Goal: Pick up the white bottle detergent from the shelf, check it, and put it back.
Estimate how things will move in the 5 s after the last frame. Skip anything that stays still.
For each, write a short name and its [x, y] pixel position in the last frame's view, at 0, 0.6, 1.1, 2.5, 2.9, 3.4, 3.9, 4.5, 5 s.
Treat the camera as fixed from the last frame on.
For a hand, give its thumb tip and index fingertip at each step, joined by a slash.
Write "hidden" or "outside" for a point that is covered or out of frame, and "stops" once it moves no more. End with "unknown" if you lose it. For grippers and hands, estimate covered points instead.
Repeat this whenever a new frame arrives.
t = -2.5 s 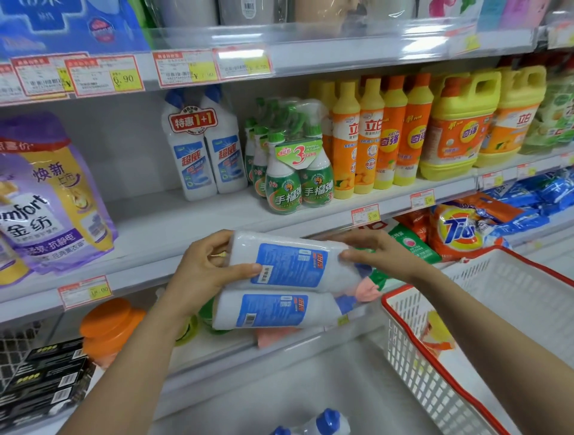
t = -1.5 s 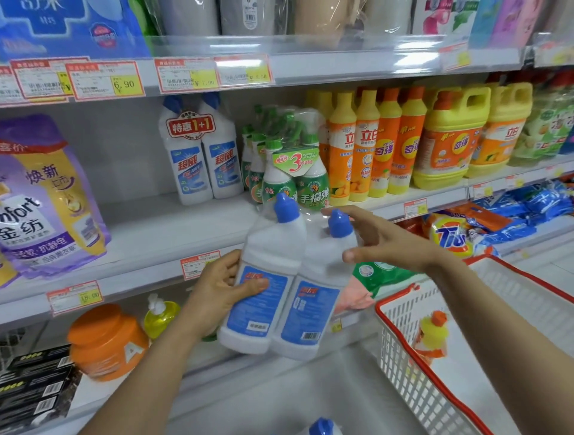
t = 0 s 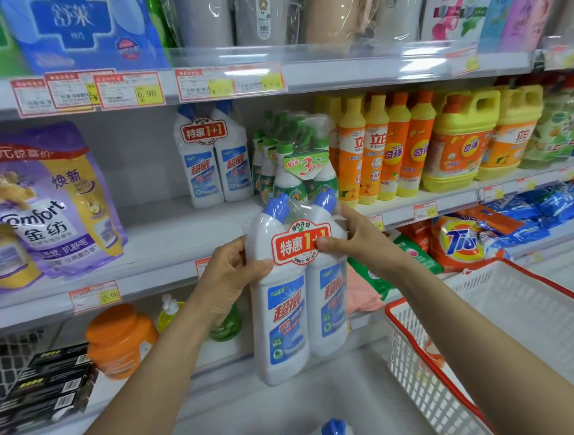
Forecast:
twin pack of white detergent bottles with blue caps: [298, 285] [292, 376] [283, 403] hidden hidden [283, 400] stops
twin pack of white detergent bottles with blue caps: [213, 156] [213, 156] [213, 156] [214, 160] [186, 170] [192, 172] [282, 273] [300, 271] [334, 284]
left hand: [281, 270]/[275, 246] [266, 383]/[273, 356] [254, 416]/[262, 393] [177, 254]/[186, 248] [178, 254]/[183, 241] [172, 207]/[154, 182] [279, 275]/[257, 260] [237, 274]/[274, 310] [278, 287]/[275, 275]
right hand: [316, 242]/[313, 214] [306, 364]/[311, 337] [304, 393]/[309, 373] [211, 144]/[250, 134] [189, 168]/[209, 149] [214, 167]/[231, 148] [284, 223]/[296, 199] [328, 246]/[335, 219] [374, 223]/[367, 238]

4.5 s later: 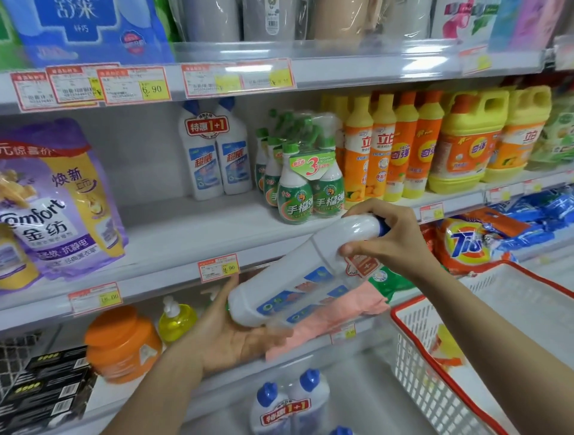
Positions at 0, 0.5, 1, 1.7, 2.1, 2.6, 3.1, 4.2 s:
twin pack of white detergent bottles with blue caps: [309, 274] [342, 286] [343, 294] [343, 291] [329, 292] [301, 314] [284, 365] [290, 366]
left hand: [243, 275]/[280, 313] [285, 289]/[281, 276] [316, 287]/[299, 265] [304, 279]/[309, 277] [299, 312]/[290, 288] [280, 345]/[271, 316] [261, 371]/[264, 354] [199, 252]/[194, 235]
right hand: [338, 247]/[345, 220] [384, 224]/[375, 240] [390, 239]/[388, 237] [378, 242]/[388, 217] [353, 238]/[351, 198] [324, 283]/[323, 270] [294, 348]/[296, 336] [213, 173]/[221, 162]

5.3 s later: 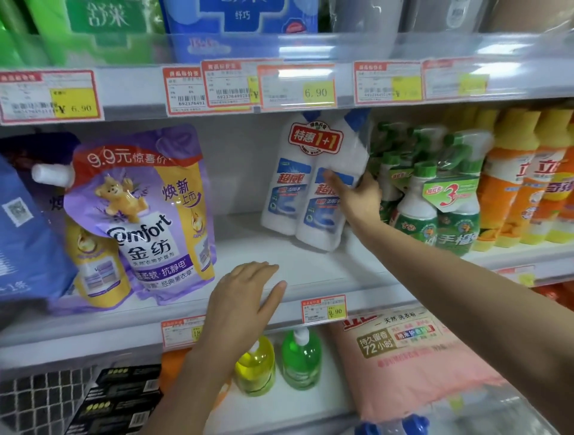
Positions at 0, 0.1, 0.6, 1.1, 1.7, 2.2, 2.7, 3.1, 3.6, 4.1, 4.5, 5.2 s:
twin pack of white detergent bottles with blue caps: [390, 428] [390, 428] [390, 428] [390, 428] [390, 428] [390, 428] [390, 428] [390, 428] [390, 428] [390, 428] [390, 428] outside
twin pack of white detergent bottles with blue caps: [316, 179] [317, 181] [334, 250] [473, 338] [519, 348] [526, 371] outside outside outside outside outside outside
left hand: [283, 278]/[277, 262] [276, 270]/[269, 249] [280, 248]/[271, 251] [438, 295]/[391, 264] [500, 353]/[433, 291] [533, 379]/[465, 300] outside/[552, 303] outside outside outside [482, 418]/[486, 411] outside/[346, 421]
right hand: [326, 172]/[338, 170] [331, 168]/[342, 171] [371, 231]/[358, 237] [560, 215]/[494, 258] outside/[543, 261] outside/[515, 299] outside outside outside outside [549, 377]/[532, 358] [407, 427]/[394, 400]

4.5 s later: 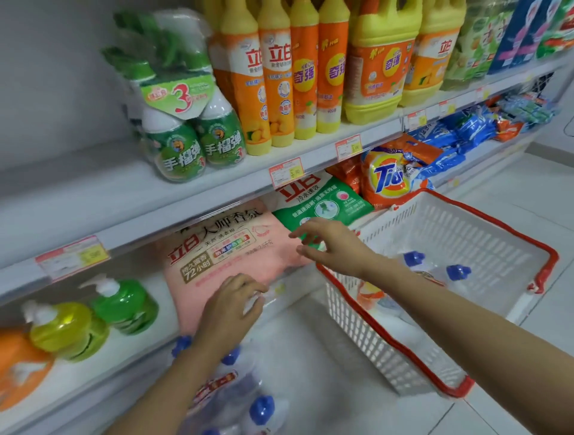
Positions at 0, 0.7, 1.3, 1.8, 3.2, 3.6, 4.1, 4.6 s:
twin pack of white detergent bottles with blue caps: [220, 395] [220, 395] [220, 395] [220, 395] [220, 395] [220, 395] [207, 388] [174, 372]
twin pack of white detergent bottles with blue caps: [202, 357] [199, 348] [120, 251] outside [61, 116] [50, 91] stops
twin pack of white detergent bottles with blue caps: [247, 420] [247, 420] [247, 420] [247, 420] [247, 420] [247, 420] [247, 420] outside
left hand: [260, 297]/[266, 290] [161, 369]/[158, 345] [59, 307]/[48, 264] outside [25, 154]/outside [161, 343]/[165, 319] [185, 418]/[182, 386] [149, 398]/[141, 370]
right hand: [298, 248]/[292, 237] [209, 328]/[203, 310] [93, 159]/[91, 134] outside [55, 140]/[46, 61] [191, 316]/[182, 304] [219, 364]/[225, 331] [229, 423]/[229, 391]

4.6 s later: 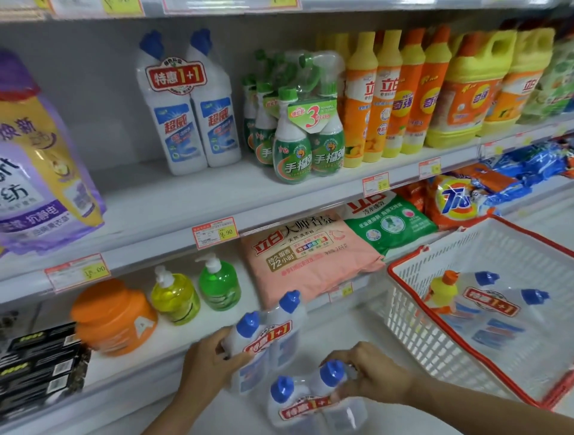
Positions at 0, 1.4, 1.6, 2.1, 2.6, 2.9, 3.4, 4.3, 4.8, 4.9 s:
twin pack of white detergent bottles with blue caps: [265, 344] [151, 109] [159, 109] [152, 111] hidden hidden hidden hidden hidden hidden
twin pack of white detergent bottles with blue caps: [489, 312] [489, 312] [489, 312] [489, 312] [489, 312] [489, 312] [489, 312] [571, 252] [556, 251] [554, 252]
twin pack of white detergent bottles with blue caps: [316, 402] [222, 95] [226, 111] [217, 127] [200, 136] [199, 124] [234, 136] hidden hidden hidden
left hand: [252, 360]/[245, 335] [149, 138]/[131, 104] [152, 118]/[135, 92] [163, 121]/[148, 111] [203, 160]/[188, 144] [194, 147]/[141, 126] [424, 286]/[423, 264] [495, 224]/[465, 223] [508, 224]/[485, 206] [508, 235]/[481, 212]
right hand: [327, 390]/[321, 365] [257, 92]/[262, 72] [250, 89]/[253, 84] [223, 95]/[236, 51] [208, 92]/[227, 43] [224, 105]/[243, 56] [460, 260]/[455, 241] outside outside outside

